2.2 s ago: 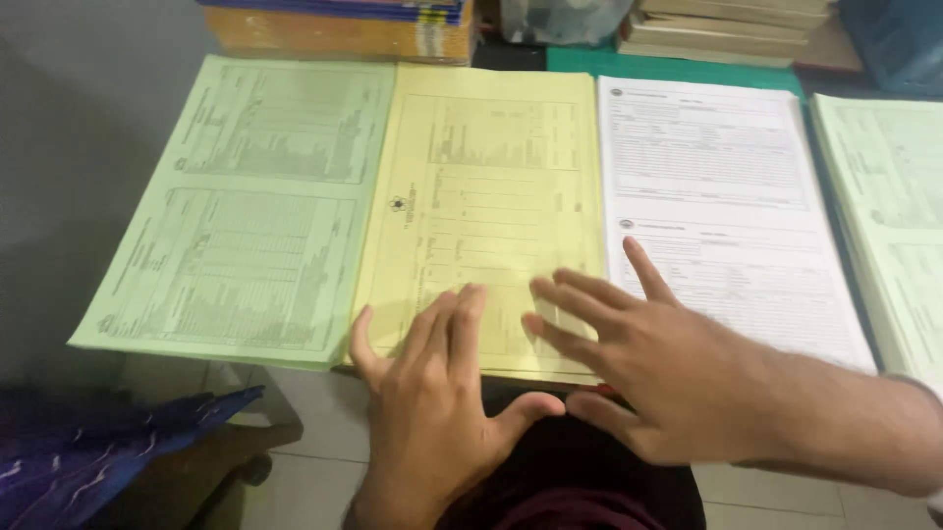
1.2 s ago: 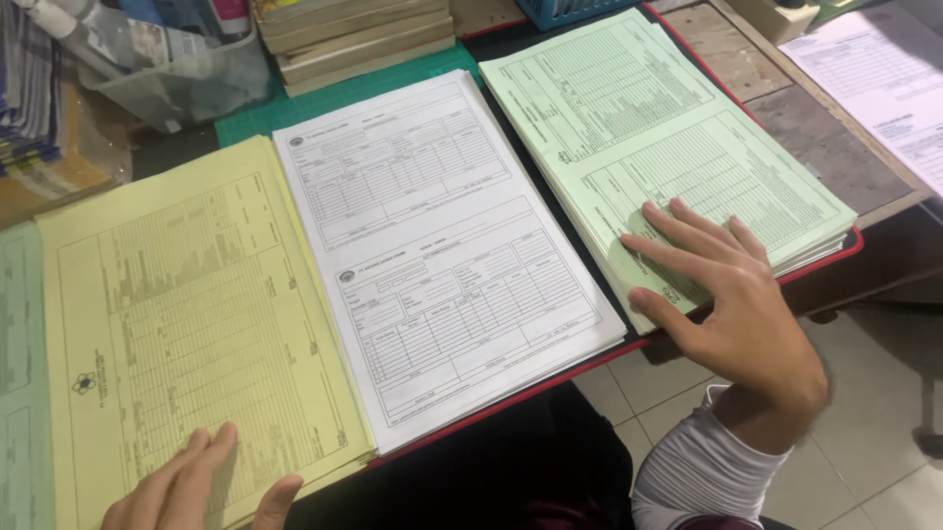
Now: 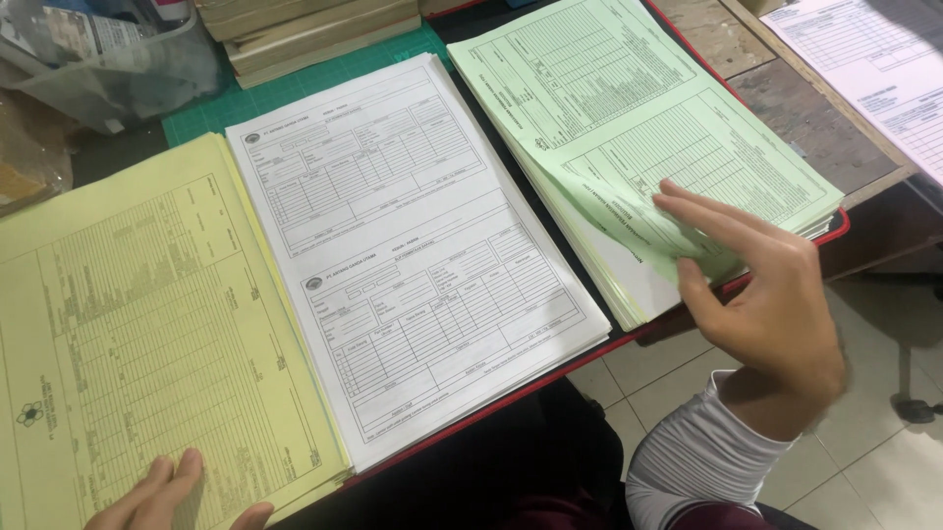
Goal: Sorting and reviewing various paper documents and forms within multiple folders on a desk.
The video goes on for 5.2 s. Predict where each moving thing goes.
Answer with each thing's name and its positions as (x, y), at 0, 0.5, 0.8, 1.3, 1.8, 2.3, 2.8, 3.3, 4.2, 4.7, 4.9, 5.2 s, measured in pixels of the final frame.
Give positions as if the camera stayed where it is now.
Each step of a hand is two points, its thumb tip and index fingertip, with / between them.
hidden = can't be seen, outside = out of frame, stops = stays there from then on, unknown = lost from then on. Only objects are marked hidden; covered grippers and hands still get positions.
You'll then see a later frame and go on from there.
green checklist form sheet: (641, 132) (590, 135) (475, 177) (241, 301) outside outside outside outside stops
left hand: (273, 507)/(182, 455) (242, 483)/(170, 467) (317, 462)/(204, 411) outside outside outside outside outside outside outside outside outside
right hand: (689, 262)/(654, 201) (694, 262)/(626, 240) (449, 349)/(428, 366) (294, 471)/(264, 510) outside outside outside outside outside outside outside outside

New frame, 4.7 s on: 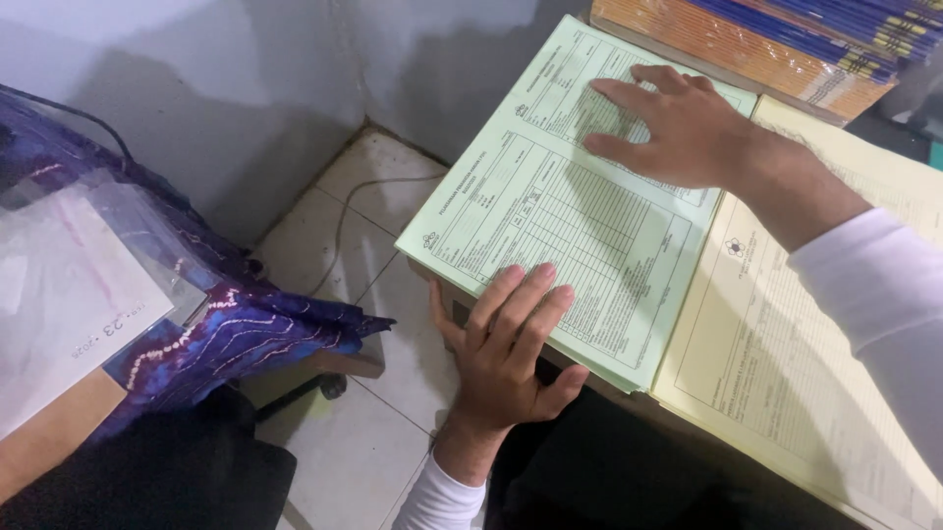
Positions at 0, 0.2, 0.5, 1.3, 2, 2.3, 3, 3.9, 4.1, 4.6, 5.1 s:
left hand: (587, 370)/(569, 297) (597, 373)/(576, 299) (617, 374)/(587, 296) outside/(934, 386) outside outside outside outside outside outside outside
right hand: (587, 142)/(590, 84) (586, 211)/(572, 129) (670, 406)/(614, 326) outside outside outside outside outside outside outside outside

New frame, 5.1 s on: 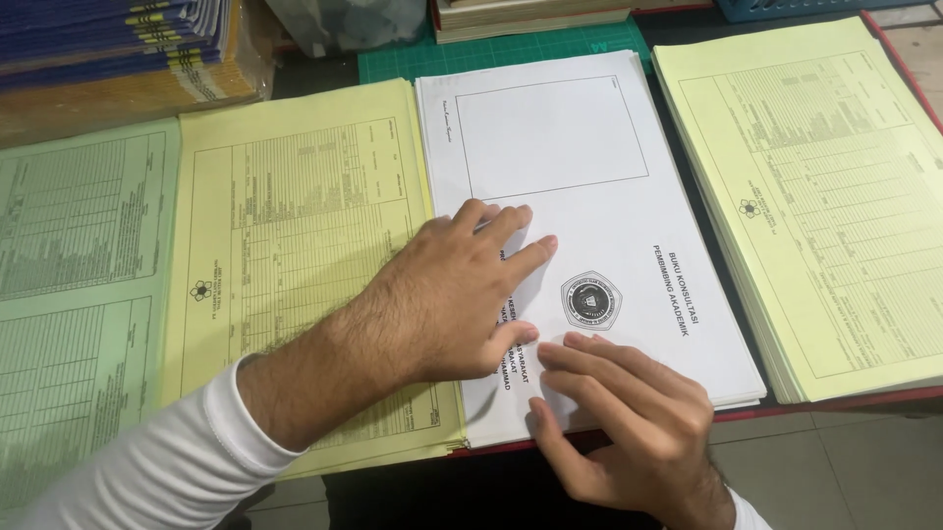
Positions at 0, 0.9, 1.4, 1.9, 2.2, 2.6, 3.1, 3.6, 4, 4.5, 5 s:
yellow form sheet: (818, 194) (818, 194) (818, 194) (818, 194) (818, 194) (818, 194) (818, 194) (818, 194) (840, 200) (828, 178) (526, 233)
left hand: (538, 337)/(551, 239) (468, 126)/(436, 66) (454, 91)/(429, 87) (536, 278)/(530, 253) (525, 327)/(543, 297) (578, 381)/(554, 310) (580, 382)/(564, 312) (583, 382)/(565, 311) (582, 386)/(564, 313) (610, 398)/(554, 308) (447, 410)/(438, 402)
right hand: (535, 386)/(542, 375) (558, 343)/(567, 292) (551, 356)/(562, 291) (553, 351)/(566, 300) (557, 369)/(561, 293) (632, 359)/(640, 332) (804, 359)/(820, 290) (801, 376)/(817, 293) (845, 344)/(845, 289) (923, 299)/(894, 283) (504, 389)/(472, 400)

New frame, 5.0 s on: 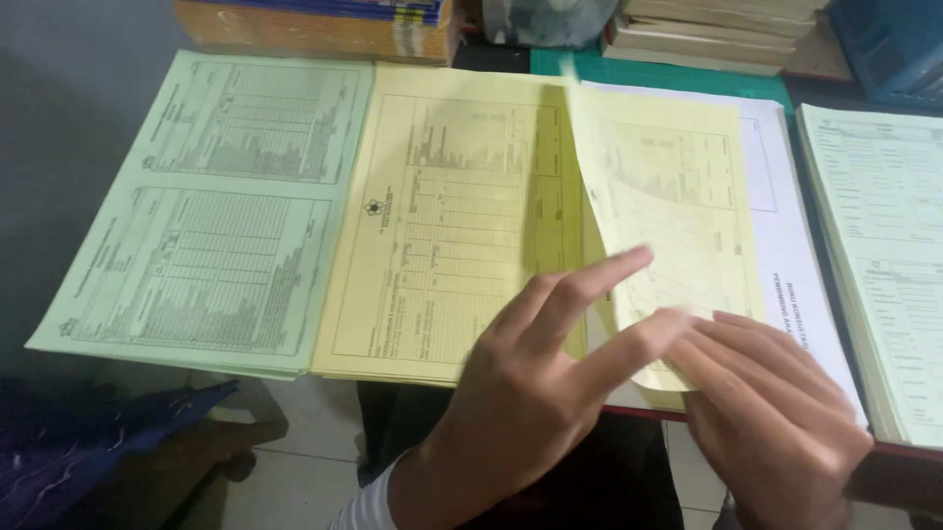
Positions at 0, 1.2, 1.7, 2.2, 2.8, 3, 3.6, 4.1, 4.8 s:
yellow form sheet: (670, 228) (461, 212) stops
left hand: (639, 334)/(655, 317) (405, 388)/(400, 351) (429, 389)/(425, 340) (446, 395)/(431, 335) (462, 390)/(435, 346) (466, 394)/(433, 349) (469, 390)/(433, 346) (455, 388)/(432, 358) (476, 423)/(426, 351)
right hand: (676, 336)/(654, 335) (507, 343)/(468, 331) (501, 350)/(467, 333) (512, 412)/(464, 351) (427, 282)/(407, 206) (422, 229)/(414, 152) (447, 351)/(425, 255) (434, 221)/(439, 134) (467, 392)/(439, 289)

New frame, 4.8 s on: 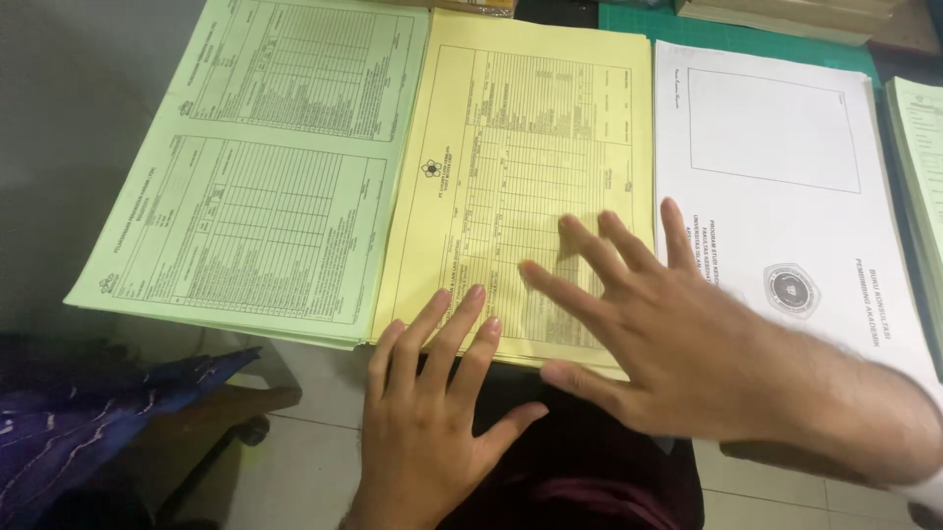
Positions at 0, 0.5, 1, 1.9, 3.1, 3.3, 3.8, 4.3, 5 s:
green docket form sheet: (921, 177) (921, 177) (921, 177) outside (809, 155) (662, 177) (357, 157) (297, 143) (252, 187)
left hand: (549, 403)/(498, 325) (561, 297)/(540, 207) (590, 325)/(556, 205) (554, 317)/(522, 215) (646, 304)/(702, 299) (538, 309)/(544, 290) (346, 336)/(311, 321) (242, 318)/(240, 326) (224, 322)/(239, 313)
right hand: (539, 371)/(516, 259) (567, 371)/(538, 279) (679, 454)/(619, 334) outside (835, 319)/(804, 314) (812, 360)/(757, 326) (521, 261)/(464, 264) (440, 322)/(409, 275) (419, 328)/(396, 311)

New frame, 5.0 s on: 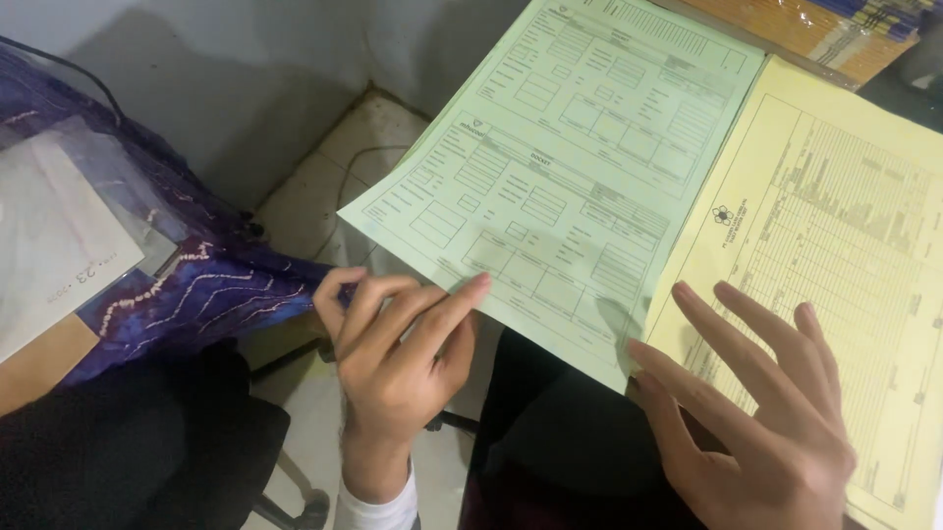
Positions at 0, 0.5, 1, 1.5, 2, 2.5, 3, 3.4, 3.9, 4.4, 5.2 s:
green docket form sheet: (567, 174) (562, 149) (565, 138) (571, 140) (564, 144) (564, 144) (564, 144) (564, 144) (564, 144) (564, 144) hidden
left hand: (457, 282)/(489, 285) (472, 319)/(447, 267) (387, 231)/(366, 179) (384, 211)/(398, 188) (383, 226)/(383, 185) (544, 337)/(537, 267) (545, 337)/(537, 267) (563, 354)/(537, 262) (575, 302)/(521, 271) unknown
right hand: (636, 377)/(638, 354) (578, 393)/(586, 324) (565, 359)/(569, 311) (565, 357)/(569, 312) (570, 352)/(570, 310) (568, 357)/(571, 306) (540, 334)/(540, 275) (535, 414)/(567, 341) outside outside outside

